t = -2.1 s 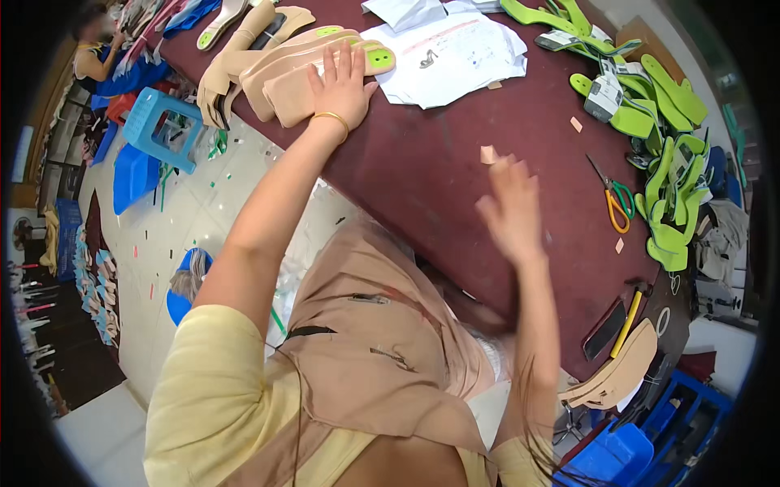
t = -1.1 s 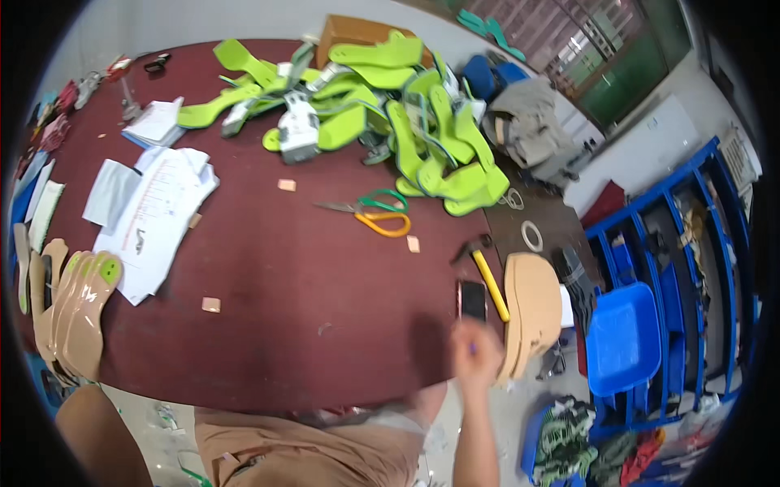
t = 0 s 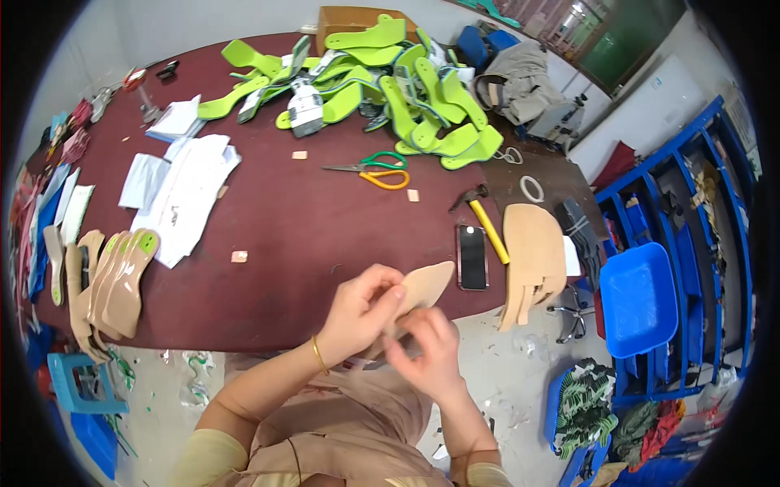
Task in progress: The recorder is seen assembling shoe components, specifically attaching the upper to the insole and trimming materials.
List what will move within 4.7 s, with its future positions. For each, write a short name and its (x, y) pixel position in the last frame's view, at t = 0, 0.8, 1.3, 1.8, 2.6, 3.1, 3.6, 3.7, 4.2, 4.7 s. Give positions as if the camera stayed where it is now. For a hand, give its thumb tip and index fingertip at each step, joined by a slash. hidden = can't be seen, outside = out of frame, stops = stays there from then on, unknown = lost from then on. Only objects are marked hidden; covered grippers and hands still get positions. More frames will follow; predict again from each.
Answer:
beige insole cover: (417, 292) (368, 307) (289, 282) (281, 260) (289, 262) (250, 314) (257, 316) (257, 315) (260, 318) (259, 322)
green insole with white underside: (305, 106) (305, 106) (305, 106) (305, 106) (383, 198) (309, 299) (294, 294) stops
tan backing sheet: hidden (385, 296) (581, 350) hidden hidden hidden hidden hidden hidden hidden
left hand: (400, 292)/(399, 286) (365, 305)/(362, 298) (250, 252)/(253, 253) (264, 238)/(261, 235) (273, 235)/(273, 237) (237, 279)/(276, 258) (236, 276)/(279, 258) (235, 272)/(277, 254) (236, 274)/(278, 255) (235, 276)/(281, 267)
right hand: (391, 338)/(405, 323) (386, 307)/(388, 313) (630, 353)/(627, 338) (366, 157)/(377, 152) (444, 185)/(391, 159) (326, 317)/(312, 325) (318, 313)/(312, 320) (315, 313)/(311, 319) (313, 308)/(312, 317) (308, 305)/(306, 316)

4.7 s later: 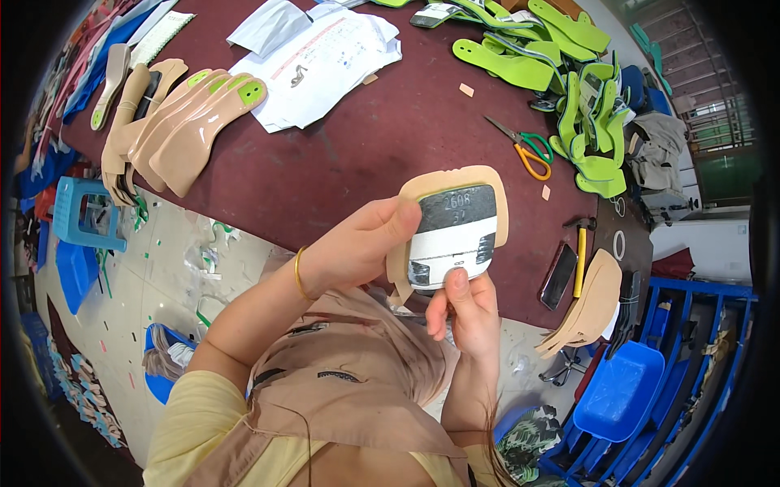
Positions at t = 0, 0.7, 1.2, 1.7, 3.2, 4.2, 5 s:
beige insole cover: (397, 258) (376, 255) (374, 256) (449, 224) (511, 206) (393, 190) (399, 209)
green insole with white underside: (451, 241) (424, 262) (419, 257) (462, 253) (456, 202) (424, 192) (441, 214)
left hand: (415, 200)/(455, 210) (416, 178)/(440, 197) (432, 171)/(448, 194) (426, 252)/(434, 250) (403, 128)/(450, 159) (438, 215)/(450, 217) (439, 227)/(461, 206)
right hand: (461, 265)/(435, 267) (441, 273)/(432, 257) (432, 281)/(426, 258) (501, 236)/(486, 212) (420, 244)/(433, 224) (481, 215)/(470, 234) (475, 214)/(448, 215)

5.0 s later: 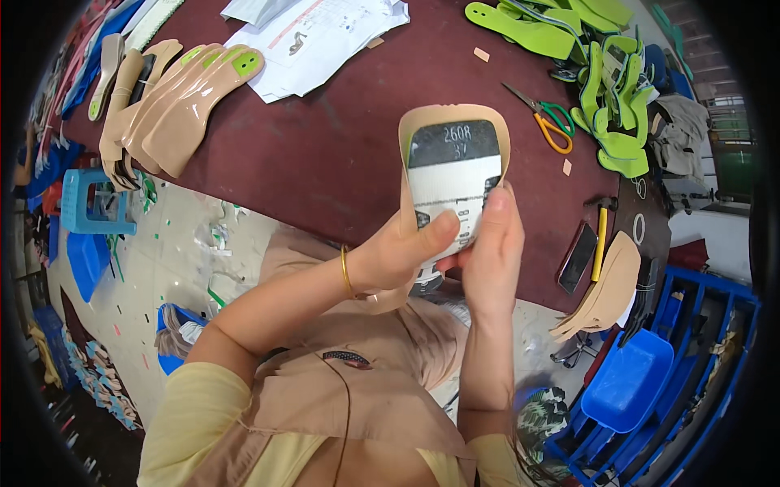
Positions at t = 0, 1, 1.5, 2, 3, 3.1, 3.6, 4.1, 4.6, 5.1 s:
beige insole cover: (406, 183) (389, 124) (414, 132) (415, 133) (379, 123) (394, 144) (377, 152) (375, 154) (370, 140) (430, 237)
green insole with white underside: (453, 189) (455, 208) (444, 180) (444, 175) (439, 189) (439, 220) (439, 231) (441, 232) (450, 233) (437, 263)
left hand: (450, 204)/(477, 180) (448, 195)/(466, 187) (485, 228)/(491, 213) (500, 216)/(503, 212) (448, 189)/(457, 187) (446, 215)/(455, 214) (432, 217)/(447, 220) (429, 222)/(446, 221) (443, 242)/(431, 217) (428, 267)/(414, 245)
right hand: (492, 190)/(462, 190) (495, 216)/(501, 210) (512, 220)/(508, 212) (515, 217)/(523, 212) (486, 228)/(502, 222) (488, 256)/(506, 253) (452, 251)/(457, 227) (471, 248)/(475, 249) (492, 252)/(496, 243) (470, 280)/(478, 282)

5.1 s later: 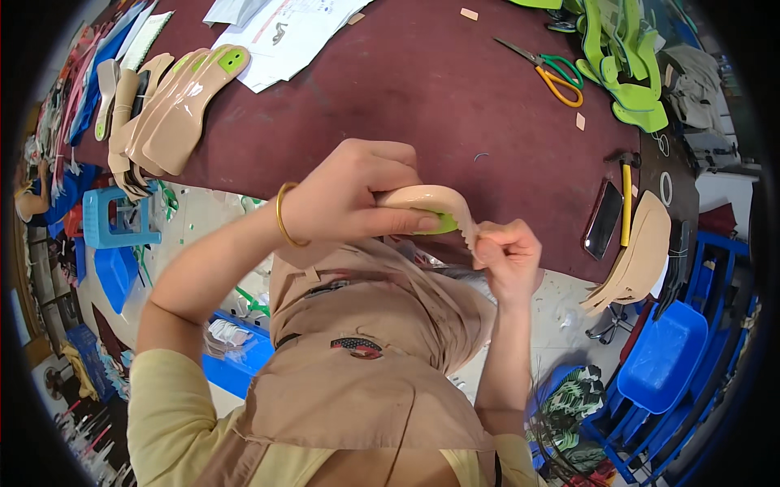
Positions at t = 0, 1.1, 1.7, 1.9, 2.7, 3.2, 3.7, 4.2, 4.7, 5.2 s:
green and orange scissors: (547, 72) (505, 149) (504, 114) (516, 93) (516, 93) (516, 93) (516, 93) (516, 93) (540, 102) (538, 119)
beige insole cover: (427, 197) (366, 241) (406, 246) (406, 236) (416, 233) (412, 238) (408, 276) (398, 262) (350, 154) (342, 163)
green insole with white underside: (433, 223) (373, 223) (406, 227) (411, 217) (424, 217) (418, 210) (417, 252) (427, 234) (384, 151) (377, 158)
small beige offcut: hidden (410, 127) (460, 74) stops
left hand: (422, 227)/(406, 206) (368, 95)/(388, 117) (398, 113)/(415, 136) (415, 121)/(427, 137) (417, 148)/(428, 165) (389, 135)/(430, 140) (394, 151)/(456, 190) (430, 166)/(454, 210) (440, 161)/(428, 110) (434, 158)/(427, 110)
right hand: (479, 243)/(489, 245) (490, 182)/(504, 111) (492, 155)/(503, 117) (426, 178)/(430, 162) (444, 159)/(443, 175) (406, 194)/(428, 152) (424, 189)/(424, 133) (466, 160)/(447, 161) (539, 120)/(557, 105) (553, 131)/(510, 131)

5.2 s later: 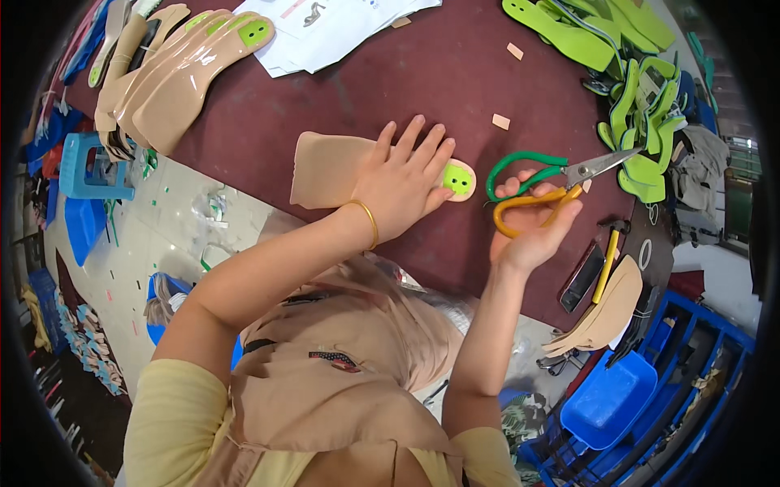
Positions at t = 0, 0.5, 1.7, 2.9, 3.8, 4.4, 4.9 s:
green and orange scissors: (558, 183) (509, 131) (598, 161) stops
beige insole cover: (347, 170) (371, 164) (188, 85) (198, 103) stops
green insole with white underside: (384, 173) (382, 165) (201, 75) (208, 93) stops
beige insole cover: (611, 302) (611, 302) (611, 302) (617, 323) (507, 279) (375, 126) (381, 129)
tan backing sheet: hidden hidden hidden hidden (508, 279) (548, 420) hidden
left hand: (446, 192)/(452, 142) (341, 150)/(322, 89) (182, 122)/(145, 83) (476, 266)/(489, 245) (486, 269)/(498, 261) (349, 54)/(357, 53) (371, 81)/(367, 58)
right hand: (570, 201)/(530, 189) (529, 147)/(488, 148) (513, 121)/(524, 112) (603, 328)/(606, 330) (492, 280)/(490, 277) (573, 450)/(586, 432) (602, 129)/(601, 135)

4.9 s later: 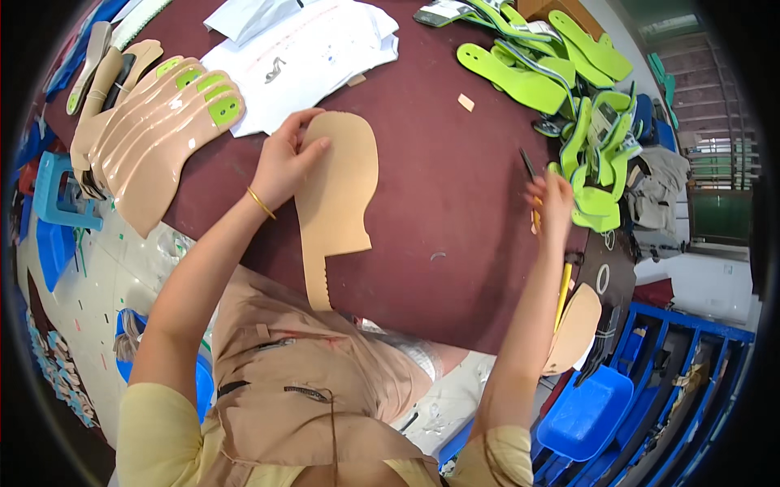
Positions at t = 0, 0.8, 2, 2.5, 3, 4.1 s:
beige insole cover: (336, 189) (341, 193) (347, 339) (324, 321) (317, 332) (410, 300)
green insole with white underside: (514, 80) (532, 188) (408, 340) (380, 321) (368, 340) (442, 320)
left hand: (327, 143)/(325, 119) (342, 151)/(336, 121) (361, 270)/(429, 269) (384, 293)/(411, 257) (398, 280)/(426, 261) (385, 292)/(412, 301)
right hand: (553, 175)/(554, 179) (538, 192)/(545, 170) (392, 360)/(431, 301) (413, 349)/(443, 294) (365, 357)/(381, 303) (463, 319)/(469, 264)

